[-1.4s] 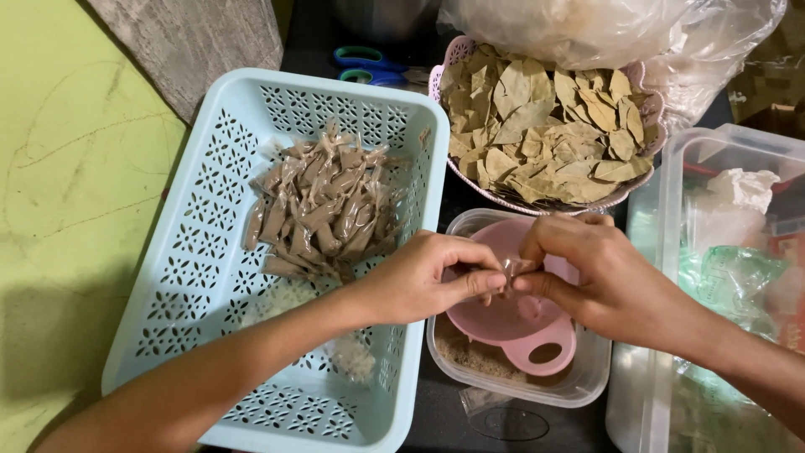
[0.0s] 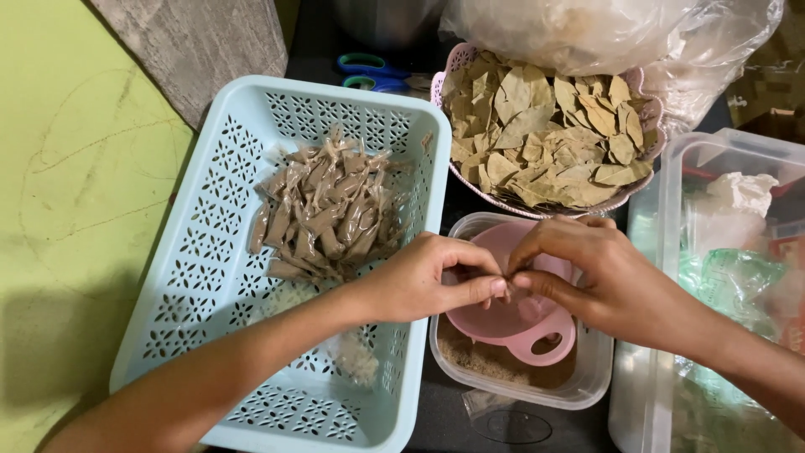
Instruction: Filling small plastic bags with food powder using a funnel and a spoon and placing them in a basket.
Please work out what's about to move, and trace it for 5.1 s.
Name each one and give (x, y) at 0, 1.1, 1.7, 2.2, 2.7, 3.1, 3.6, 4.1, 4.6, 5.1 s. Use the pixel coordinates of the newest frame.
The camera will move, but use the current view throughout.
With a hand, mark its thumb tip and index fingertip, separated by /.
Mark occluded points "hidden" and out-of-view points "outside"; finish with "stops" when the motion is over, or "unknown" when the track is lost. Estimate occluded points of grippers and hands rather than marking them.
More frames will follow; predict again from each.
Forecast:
small clear plastic bag of brown powder: (507, 282) (507, 286) (510, 282) (509, 281) (507, 286) (503, 286) (503, 282) (506, 285) (507, 291) (501, 298)
left hand: (501, 294)/(503, 299) (502, 305)/(506, 304) (500, 295)/(501, 301) (496, 298)/(494, 305) (504, 315)/(507, 306) (499, 311)/(504, 301) (499, 306)/(508, 290) (501, 305)/(504, 291) (500, 316)/(501, 305) (498, 321)/(505, 309)
right hand: (515, 289)/(510, 276) (520, 284)/(528, 288) (526, 283)/(519, 270) (537, 259)/(534, 257) (516, 293)/(512, 277) (509, 300)/(505, 284) (506, 301)/(511, 284) (513, 307)/(511, 291) (510, 307)/(516, 300) (501, 304)/(521, 313)

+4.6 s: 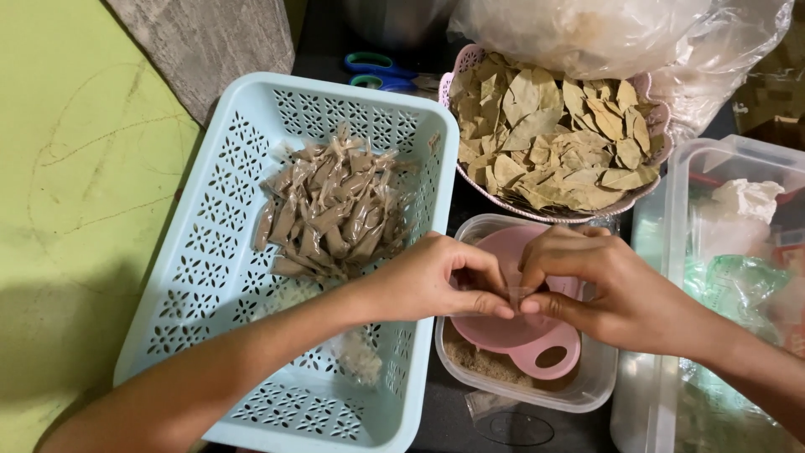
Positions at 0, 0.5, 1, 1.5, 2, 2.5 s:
left hand: (507, 320)/(508, 308) (505, 324)/(512, 312) (508, 319)/(513, 306) (509, 315)/(510, 305) (510, 317)/(513, 305) (516, 324)/(522, 300)
right hand: (518, 311)/(523, 304) (509, 307)/(528, 317) (517, 304)/(533, 303) (518, 300)/(512, 282) (520, 314)/(523, 290) (519, 311)/(523, 291)

